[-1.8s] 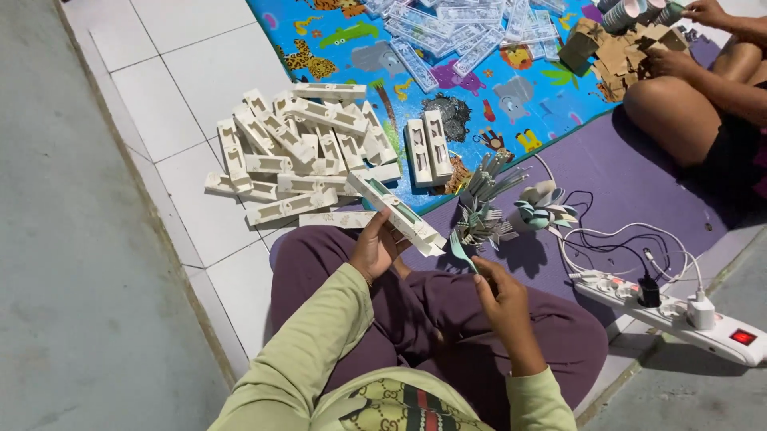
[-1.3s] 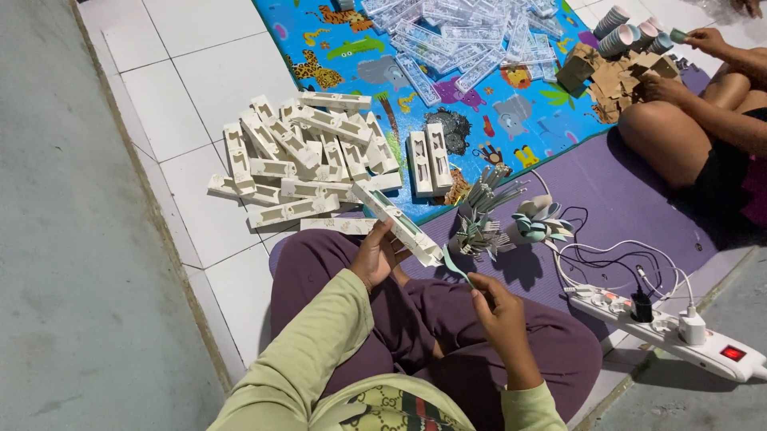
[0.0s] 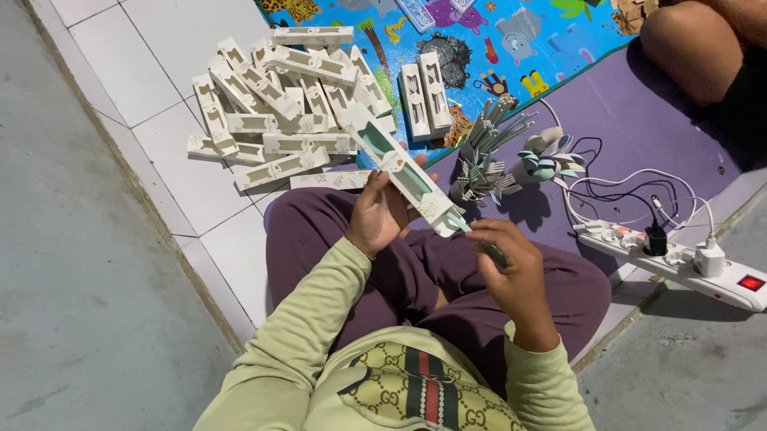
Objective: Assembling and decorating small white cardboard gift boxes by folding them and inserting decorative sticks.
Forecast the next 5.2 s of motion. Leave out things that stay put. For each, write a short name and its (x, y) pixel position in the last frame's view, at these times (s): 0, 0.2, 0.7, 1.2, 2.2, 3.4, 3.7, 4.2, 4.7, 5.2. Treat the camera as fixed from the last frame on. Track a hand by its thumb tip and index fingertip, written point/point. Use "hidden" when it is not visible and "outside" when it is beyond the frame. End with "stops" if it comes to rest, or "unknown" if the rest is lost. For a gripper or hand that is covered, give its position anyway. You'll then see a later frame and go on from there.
white cardboard window box: (401, 169) (394, 168) (383, 168) (391, 169) (391, 166) (395, 169) (392, 163) (389, 161) (396, 166) (403, 171)
mint green plastic fork: (473, 237) (468, 235) (472, 228) (464, 227) (464, 238) (448, 227) (444, 227) (448, 227) (435, 227) (434, 223)
left hand: (384, 169)/(403, 144) (378, 164)/(398, 143) (367, 160)/(402, 152) (392, 174)/(401, 155) (402, 181)/(395, 151) (403, 177)/(396, 148) (395, 171)/(397, 154) (387, 170)/(396, 158) (389, 168)/(404, 159) (390, 169)/(426, 165)
right hand: (479, 249)/(467, 236) (479, 255)/(470, 244) (497, 254)/(490, 252) (484, 256)/(474, 253) (490, 267)/(478, 270) (474, 261)/(461, 259) (465, 258)/(453, 255) (467, 257)/(456, 255) (450, 259)/(436, 258) (447, 257)/(443, 240)

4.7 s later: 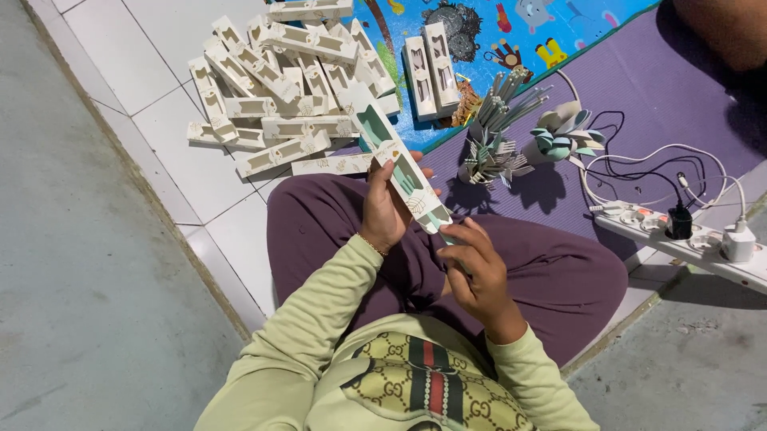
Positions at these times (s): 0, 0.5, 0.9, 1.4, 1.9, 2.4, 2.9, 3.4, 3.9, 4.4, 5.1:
white cardboard window box: (394, 157) (402, 162) (402, 165) (415, 167) (419, 172) (430, 179) (427, 178) (425, 160) (413, 108) (416, 118) (414, 119)
mint green plastic fork: (435, 221) (434, 217) (426, 214) (423, 192) (423, 185) (435, 191) (431, 190) (431, 171) hidden hidden hidden
left hand: (386, 159)/(403, 149) (387, 161)/(426, 155) (376, 158)/(422, 158) (392, 167)/(437, 167) (400, 171)/(438, 169) (411, 181)/(434, 167) (419, 187)/(422, 167) (418, 176)/(418, 153) (402, 105)/(409, 95) (405, 113)/(410, 104) (402, 116)/(409, 107)
right hand: (451, 255)/(437, 254) (447, 253)/(444, 235) (455, 260)/(443, 245) (449, 240)/(465, 222) (441, 241)/(467, 203) (454, 228)/(464, 202) (436, 231)/(449, 200) (445, 206)/(451, 181) (506, 141)/(509, 122) (511, 142)/(517, 138) (512, 144)/(514, 144)

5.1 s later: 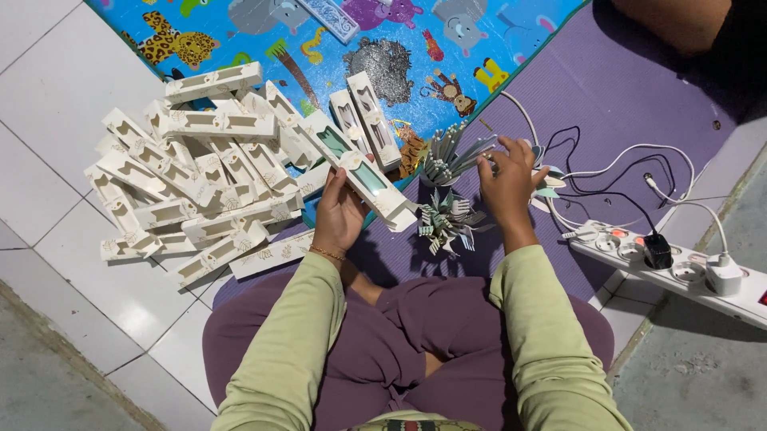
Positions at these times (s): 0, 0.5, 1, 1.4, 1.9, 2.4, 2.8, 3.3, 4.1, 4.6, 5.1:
white cardboard window box: (357, 169) (356, 170) (357, 169) (376, 174) (377, 180) (370, 173) (342, 171) (331, 168) (347, 163) (348, 166) (330, 165)
mint green chopstick: hidden (468, 164) (483, 166) (492, 159) (514, 158) (522, 170) (475, 197) (431, 220) (393, 204) (388, 196) (389, 196)
left hand: (341, 172)/(349, 153) (340, 172)/(348, 153) (341, 172)/(350, 153) (362, 180)/(373, 156) (362, 183)/(377, 159) (354, 178)/(365, 152) (326, 174)/(342, 150) (346, 185)/(322, 149) (359, 182)/(331, 146) (367, 190)/(345, 150) (342, 177)/(323, 152)
right hand: (481, 161)/(483, 160) (489, 152)/(490, 156) (523, 145)/(509, 147) (550, 141)/(528, 140) (589, 142)/(568, 140) (540, 151)/(519, 147) (447, 202)/(437, 214) (439, 215)/(438, 232) (420, 220)/(405, 209) (420, 219)/(414, 197) (428, 217)/(425, 206)

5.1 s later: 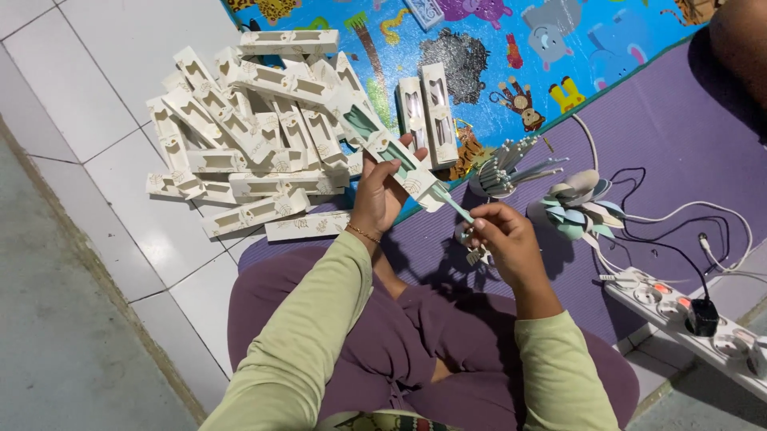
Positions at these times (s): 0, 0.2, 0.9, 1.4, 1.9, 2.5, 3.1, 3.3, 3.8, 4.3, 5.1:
white cardboard window box: (387, 148) (389, 147) (391, 142) (402, 148) (395, 146) (391, 143) (389, 142) (396, 146) (401, 148) (416, 161) (418, 171)
mint green chopstick: (439, 192) (441, 188) (463, 189) (458, 203) (490, 217) (488, 233) (480, 210) (468, 187) (432, 190) (436, 180) (422, 178)
left hand: (397, 163)/(382, 133) (382, 156)/(381, 133) (381, 150)/(384, 127) (386, 157)/(393, 130) (380, 156)/(389, 129) (384, 162)/(387, 133) (378, 156)/(384, 128) (384, 160)/(390, 127) (387, 161)/(396, 130) (405, 171)/(417, 148) (406, 172)/(414, 153)
right hand: (475, 221)/(473, 210) (486, 220)/(482, 207) (527, 217)/(518, 200) (494, 242)/(493, 221) (567, 243)/(549, 232) (548, 265)/(544, 256) (537, 230)/(530, 222) (542, 218)/(534, 211) (471, 235)/(468, 219) (468, 227)/(474, 215) (443, 241)/(445, 233)

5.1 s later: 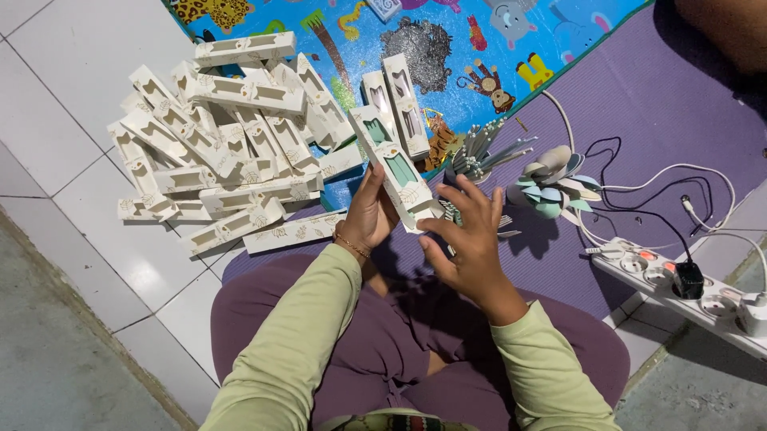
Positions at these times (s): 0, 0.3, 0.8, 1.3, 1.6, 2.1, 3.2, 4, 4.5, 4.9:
white cardboard window box: (392, 166) (396, 166) (387, 163) (391, 161) (390, 160) (420, 181) (395, 163) (341, 136) (362, 144) (355, 139)
mint green chopstick: hidden hidden hidden (479, 167) (506, 160) (545, 187) (545, 202) (447, 192) (411, 193) (414, 185)
left hand: (379, 168)/(387, 148) (385, 173)/(392, 149) (370, 164)/(393, 156) (379, 166)/(389, 145) (377, 165)/(387, 144) (405, 191)/(430, 163) (381, 170)/(411, 146) (343, 152)/(350, 123) (363, 164)/(359, 133) (350, 158)/(357, 131)
right hand: (418, 234)/(420, 226) (411, 240)/(417, 227) (532, 158)/(531, 156) (479, 172)/(481, 164) (527, 158)/(525, 155) (623, 187)/(624, 177) (515, 194)/(497, 192) (463, 204)/(458, 192) (443, 221)/(432, 199) (467, 212)/(456, 193)

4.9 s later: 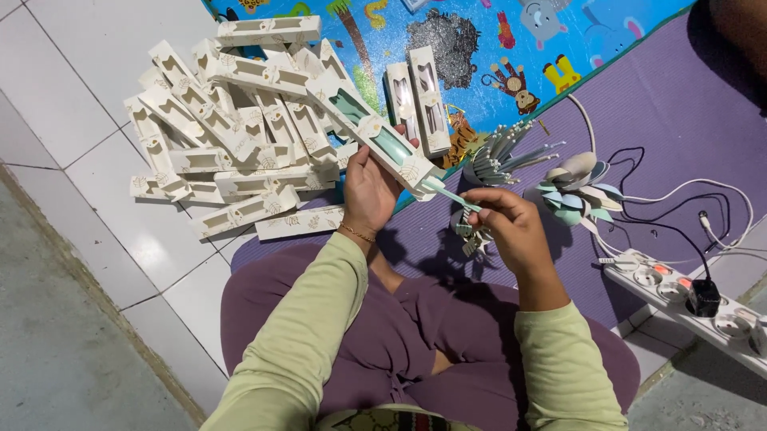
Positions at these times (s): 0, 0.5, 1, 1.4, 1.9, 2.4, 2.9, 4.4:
white cardboard window box: (373, 131) (366, 130) (366, 132) (383, 132) (402, 134) (399, 134) (406, 137) (429, 152)
mint green chopstick: (429, 182) (452, 182) (417, 189) (421, 183) (422, 164) (419, 163) (419, 156) hidden
left hand: (366, 149)/(375, 122) (357, 146)/(384, 119) (353, 148)/(379, 121) (374, 152)/(389, 125) (399, 156)/(395, 126) (398, 155)/(395, 127) (408, 160)/(399, 129) (423, 180)/(433, 147)
right hand: (481, 213)/(471, 193) (508, 206)/(486, 181) (457, 231)/(440, 201) (462, 223)/(448, 199) (462, 216)/(457, 194) (461, 216)/(458, 194) (459, 211)/(459, 203) (441, 218)/(466, 180)

